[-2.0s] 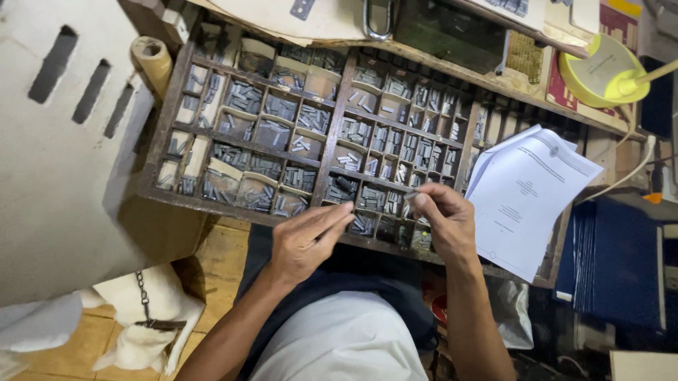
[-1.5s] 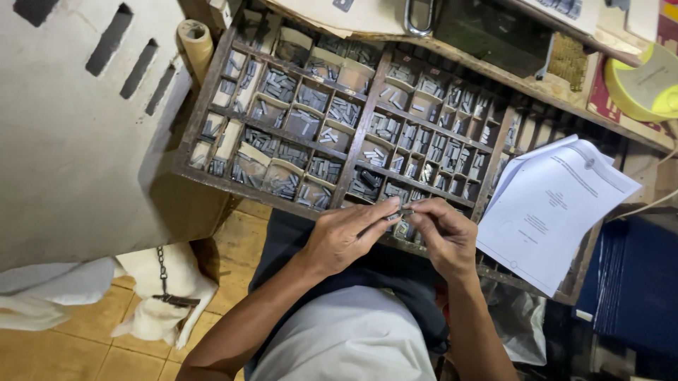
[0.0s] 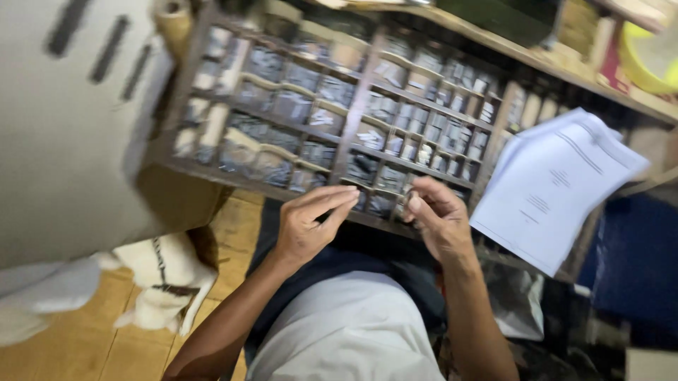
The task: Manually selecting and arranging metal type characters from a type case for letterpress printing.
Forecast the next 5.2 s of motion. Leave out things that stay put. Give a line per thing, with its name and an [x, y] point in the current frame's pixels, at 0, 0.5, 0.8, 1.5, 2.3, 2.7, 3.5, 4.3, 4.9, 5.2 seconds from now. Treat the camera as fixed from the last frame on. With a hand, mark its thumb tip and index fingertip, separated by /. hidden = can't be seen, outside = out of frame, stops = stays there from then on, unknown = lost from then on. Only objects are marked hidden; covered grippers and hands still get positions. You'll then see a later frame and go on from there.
short row of metal type: [355, 195] [421, 223] [433, 233] [433, 234] [433, 238] [429, 243] hidden hidden hidden hidden
small metal type piece: [408, 194] [435, 219] [441, 229] hidden hidden hidden hidden hidden hidden hidden
left hand: [353, 197]/[361, 190] [423, 223]/[431, 210] [438, 233]/[449, 217] [437, 236]/[444, 219] [435, 241]/[443, 226] [400, 244]/[425, 229] [414, 248]/[437, 234] [360, 182]/[363, 161] stops
right hand: [411, 202]/[412, 184] [444, 221]/[442, 214] [445, 232]/[445, 224] [447, 240]/[442, 232] [444, 245]/[440, 237] [433, 251]/[447, 227] [432, 251]/[436, 255] outside outside outside

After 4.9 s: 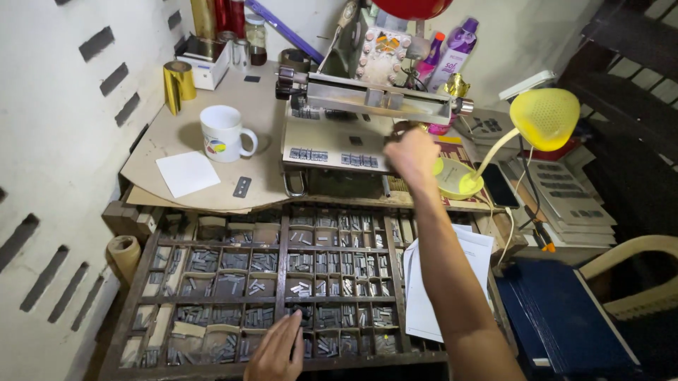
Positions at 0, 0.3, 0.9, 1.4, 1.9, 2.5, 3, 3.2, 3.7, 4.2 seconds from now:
short row of metal type: hidden hidden hidden hidden [297, 319] [304, 304] [313, 307] [285, 310] hidden hidden
thin metal spacer: hidden hidden hidden hidden hidden [314, 299] [321, 307] [380, 186] hidden hidden
left hand: [302, 334]/[301, 312] [304, 336]/[303, 313] [300, 336]/[302, 317] [298, 334]/[302, 316] [296, 331]/[301, 317] [308, 308]/[304, 295] [309, 316]/[312, 307] [286, 320]/[276, 297] [282, 325]/[279, 307] [283, 325]/[280, 309]
right hand: [392, 151]/[392, 146] [416, 155]/[401, 145] [370, 149]/[361, 139] [362, 168]/[362, 187] [298, 238]/[299, 239] [322, 304]/[323, 280] [328, 309]/[327, 299] [380, 199]/[384, 198] [372, 151]/[377, 135] [418, 150]/[407, 148]

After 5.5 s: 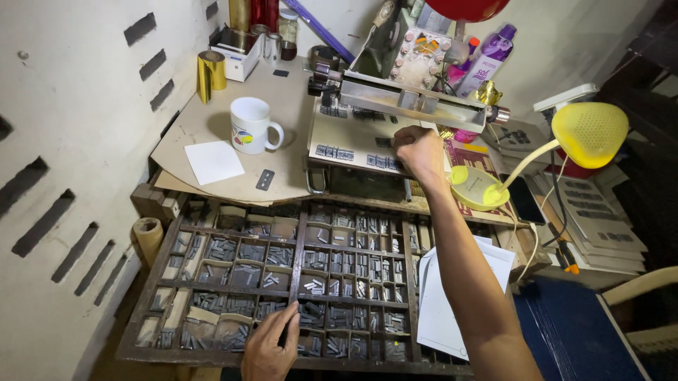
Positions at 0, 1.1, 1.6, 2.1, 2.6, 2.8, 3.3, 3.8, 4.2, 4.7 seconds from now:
left hand: [298, 320]/[296, 302] [298, 317]/[300, 307] [293, 318]/[290, 309] [305, 327]/[307, 330] [298, 366]/[302, 360] [294, 367]/[296, 362] [296, 358]/[298, 351] [333, 344]/[338, 332] [338, 354]/[347, 342] [315, 339]/[325, 325]
right hand: [408, 154]/[396, 140] [422, 189]/[425, 200] [367, 326]/[366, 325] [375, 324]/[370, 327] [325, 347]/[325, 343] [302, 343]/[302, 340] [314, 335]/[310, 332] [351, 338]/[347, 330] [348, 347]/[344, 349] [368, 292]/[361, 285]

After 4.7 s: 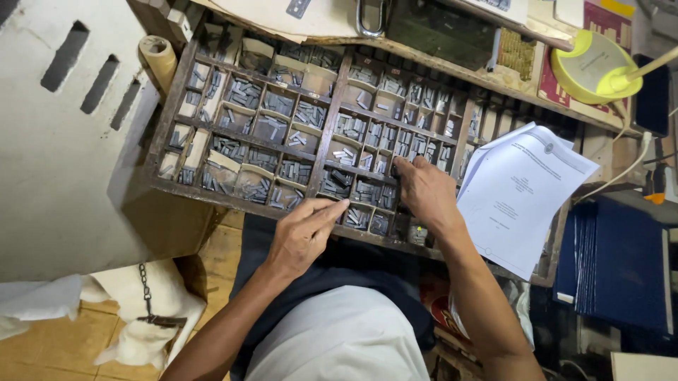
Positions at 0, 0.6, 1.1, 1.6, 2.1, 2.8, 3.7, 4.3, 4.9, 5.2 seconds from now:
short row of metal type: hidden hidden [348, 205] hidden hidden hidden [302, 216] [305, 224] [308, 225] hidden
left hand: [336, 213]/[349, 202] [339, 206]/[348, 196] [347, 210]/[353, 201] [348, 233]/[361, 221] [269, 243]/[282, 232] [253, 235]/[255, 231] [305, 222]/[304, 210] [306, 226]/[308, 215] [303, 242]/[311, 232] [259, 241]/[266, 229]
right hand: [403, 176]/[397, 167] [387, 170]/[386, 165] [403, 181]/[399, 177] [370, 221]/[367, 220] [244, 192]/[244, 186] [218, 187]/[209, 188] [345, 218]/[342, 207] [338, 221]/[336, 215] [318, 231]/[310, 224] [258, 198]/[255, 191]

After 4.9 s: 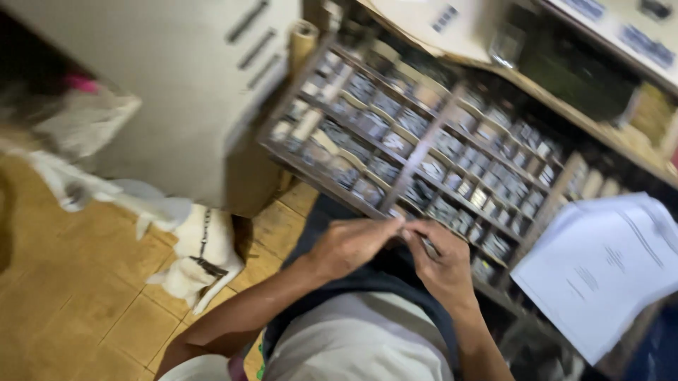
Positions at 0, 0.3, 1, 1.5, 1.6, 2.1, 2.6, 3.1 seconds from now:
short row of metal type: [400, 220] hidden hidden hidden hidden hidden hidden [381, 193]
left hand: [392, 233]/[404, 227] [348, 220]/[360, 211] [300, 184]/[304, 177] [301, 187]/[307, 179] [298, 185]/[305, 179] [300, 185]/[305, 178] [303, 185]/[304, 178] [379, 200]/[384, 188]
right hand: [405, 229]/[401, 220] [358, 182]/[356, 176] [305, 134]/[307, 127] [300, 136]/[300, 134] [302, 134]/[301, 132] [303, 137]/[308, 134] [314, 136]/[304, 134] [424, 194]/[425, 186]

